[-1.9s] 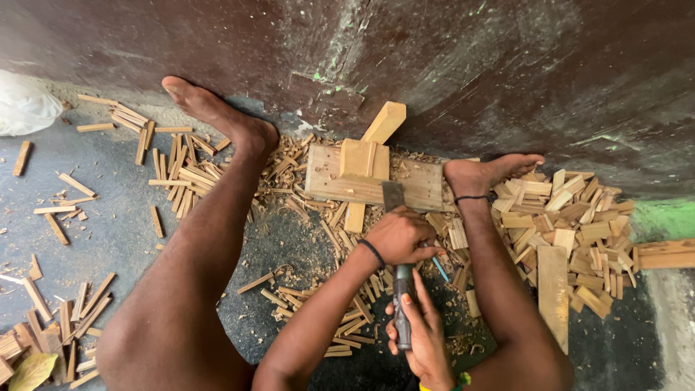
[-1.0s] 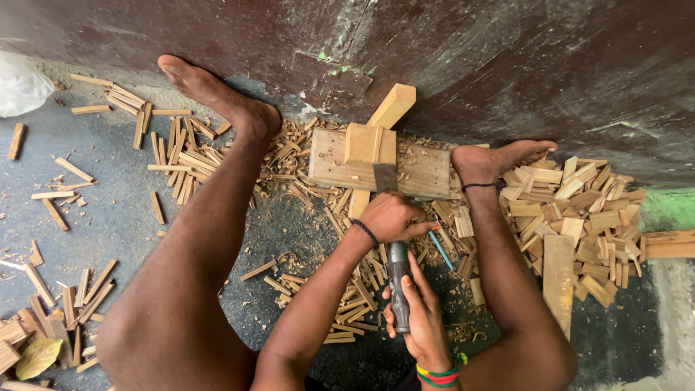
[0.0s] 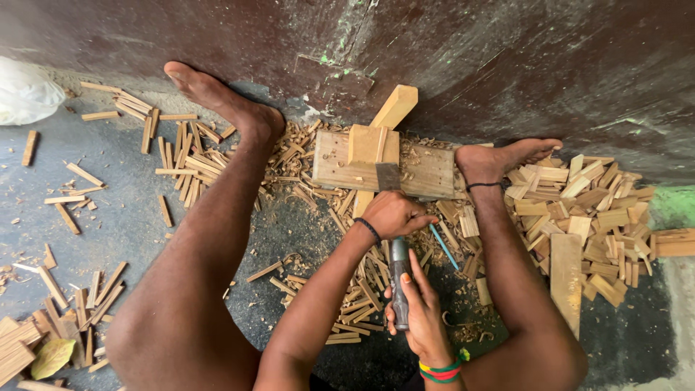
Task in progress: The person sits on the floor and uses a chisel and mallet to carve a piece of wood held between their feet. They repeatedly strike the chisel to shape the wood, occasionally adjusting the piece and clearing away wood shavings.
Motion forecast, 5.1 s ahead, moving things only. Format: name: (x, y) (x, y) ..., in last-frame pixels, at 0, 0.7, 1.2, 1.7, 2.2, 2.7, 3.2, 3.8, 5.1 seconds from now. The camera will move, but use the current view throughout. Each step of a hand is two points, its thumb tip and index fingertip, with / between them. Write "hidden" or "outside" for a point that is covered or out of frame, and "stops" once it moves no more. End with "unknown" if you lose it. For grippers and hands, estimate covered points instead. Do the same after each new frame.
wide chisel with teal blade and dark handle: (397, 245) (394, 235) (397, 212) (413, 235) (403, 238) (398, 223) (409, 213) (404, 221) (407, 236)
left hand: (434, 222)/(420, 222) (428, 216)/(413, 214) (429, 191)/(424, 186) (454, 218)/(438, 212) (441, 214)/(422, 212) (438, 192)/(423, 192) (445, 192)/(428, 191) (438, 195)/(421, 197) (443, 220)/(425, 214)
right hand: (404, 278)/(411, 252) (383, 265)/(404, 240) (392, 237)/(408, 212) (418, 264)/(426, 236) (405, 264)/(415, 237) (397, 243)/(411, 221) (413, 245)/(423, 217) (407, 251)/(418, 222) (409, 268)/(421, 234)

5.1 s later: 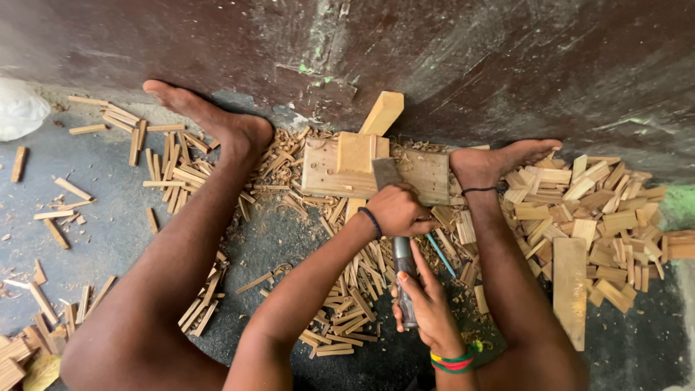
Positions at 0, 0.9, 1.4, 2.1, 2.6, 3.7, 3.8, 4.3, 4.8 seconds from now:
wide chisel with teal blade and dark handle: (400, 243) (398, 241) (391, 232) (393, 235) (397, 217) (446, 242) (442, 243) (403, 239) (404, 236)
thin wooden stick: (372, 150) (372, 150) (372, 150) (372, 150) hidden (387, 153) stops
left hand: (435, 227)/(419, 221) (429, 215)/(411, 214) (419, 216)/(407, 214) (419, 231)/(410, 225) (432, 189)/(420, 189) (376, 177)/(364, 152) (382, 181)/(364, 147) (437, 232)/(416, 222) (434, 221)/(424, 213)
right hand: (400, 277)/(413, 241) (390, 273)/(409, 239) (385, 262)/(401, 234) (387, 270)/(403, 242) (391, 238)/(408, 211) (439, 272)/(455, 247) (436, 273)/(453, 248) (403, 268)/(416, 239) (405, 266)/(415, 236)

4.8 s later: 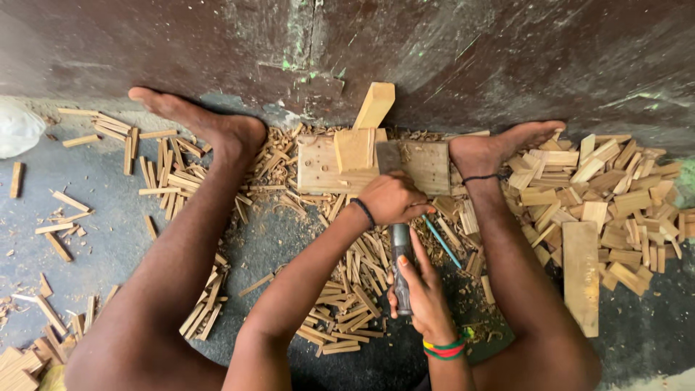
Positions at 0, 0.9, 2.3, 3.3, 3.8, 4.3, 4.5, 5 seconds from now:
wide chisel with teal blade and dark handle: (399, 228) (391, 217) (444, 216) (417, 243) (420, 250) (415, 250) (422, 248) (395, 253)
left hand: (429, 211)/(419, 203) (424, 192)/(410, 190) (387, 196)/(380, 186) (378, 167)/(363, 149) (368, 168)/(362, 149) (364, 168)/(369, 148) (374, 173)/(374, 134) (432, 240)/(418, 233)
right hand: (400, 259)/(410, 227) (390, 247)/(405, 215) (434, 247)/(459, 221) (417, 282)/(412, 265) (412, 288)/(432, 260) (409, 289)/(428, 262) (416, 291)/(435, 262) (408, 291)/(410, 263)

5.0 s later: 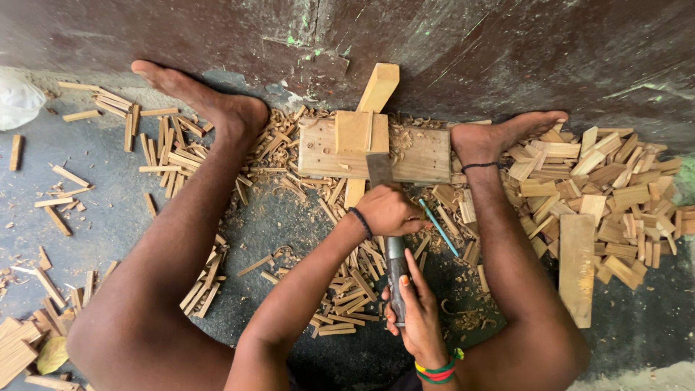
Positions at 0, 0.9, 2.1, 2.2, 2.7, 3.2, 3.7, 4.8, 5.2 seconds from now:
wide chisel with teal blade and dark handle: (393, 240) (386, 233) (431, 237) (427, 237) (429, 237) (404, 241) (392, 238) (380, 223) (387, 196)
left hand: (431, 228)/(417, 221) (419, 213)/(411, 212) (376, 173)/(366, 160) (368, 163)/(357, 141) (362, 159)/(357, 141) (435, 219)/(423, 195) (430, 219)/(416, 214) (414, 205)/(410, 202) (427, 179)/(412, 174)
right hand: (404, 279)/(407, 251) (392, 271)/(400, 245) (427, 273)/(440, 249) (425, 272)/(438, 248) (426, 271)/(438, 248) (408, 283)/(418, 252) (402, 279)/(408, 248) (370, 257)/(391, 228) (388, 227)/(397, 205)

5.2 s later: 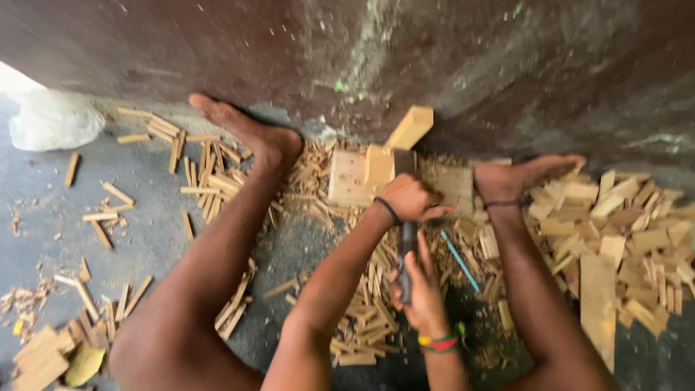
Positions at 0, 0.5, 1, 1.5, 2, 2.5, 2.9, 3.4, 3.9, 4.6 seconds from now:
wide chisel with teal blade and dark handle: (408, 226) (424, 260) (409, 263) (411, 237) (475, 246) (455, 259) (438, 262) (405, 265) (403, 260) (398, 223)
left hand: (447, 211)/(432, 206) (469, 256)/(450, 244) (447, 249)/(431, 248) (447, 215)/(435, 208) (403, 199)/(397, 188) (384, 187)/(385, 168) (390, 188)/(378, 164) (441, 254)/(425, 247) (435, 246)/(414, 244) (436, 212)/(414, 207)
right hand: (412, 255)/(419, 235) (430, 301)/(438, 268) (408, 303)/(421, 271) (405, 260)/(421, 238) (464, 280)/(480, 259) (446, 296)/(462, 272) (431, 301)/(447, 272) (409, 303)/(417, 273) (406, 299)/(416, 269) (387, 253)/(410, 231)

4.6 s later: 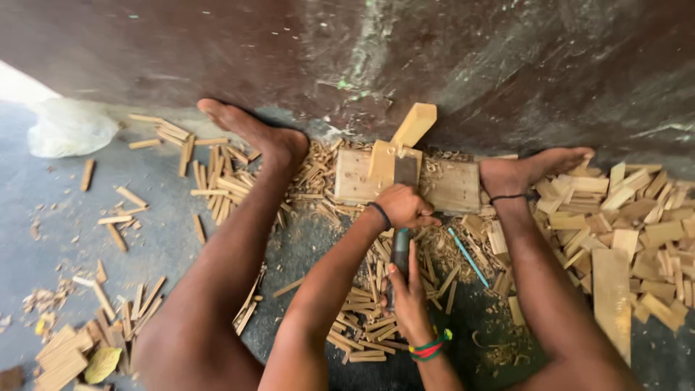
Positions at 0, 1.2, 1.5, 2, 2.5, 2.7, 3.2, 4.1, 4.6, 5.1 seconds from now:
wide chisel with teal blade and dark handle: (401, 235) (407, 251) (408, 242) (466, 253) (466, 270) (457, 270) (445, 265) (444, 281) (440, 266) (434, 250)
thin wooden stick: (400, 152) (400, 152) (400, 152) (400, 152) (408, 176) (411, 186) (379, 251) outside hidden hidden
left hand: (438, 223)/(416, 218) (441, 230)/(423, 228) (439, 221)/(427, 223) (401, 223)/(388, 219) (394, 190)/(380, 182) (378, 188)/(374, 184) (344, 240)/(347, 230) outside outside (375, 302)/(361, 265)
right hand: (391, 265)/(413, 242) (407, 282)/(418, 256) (405, 274)/(421, 248) (463, 281)/(477, 257) (455, 306)/(473, 283) (445, 300)/(463, 278) (428, 299)/(450, 274) (382, 269)/(382, 273) (411, 249)/(400, 262) (440, 271)/(445, 267)

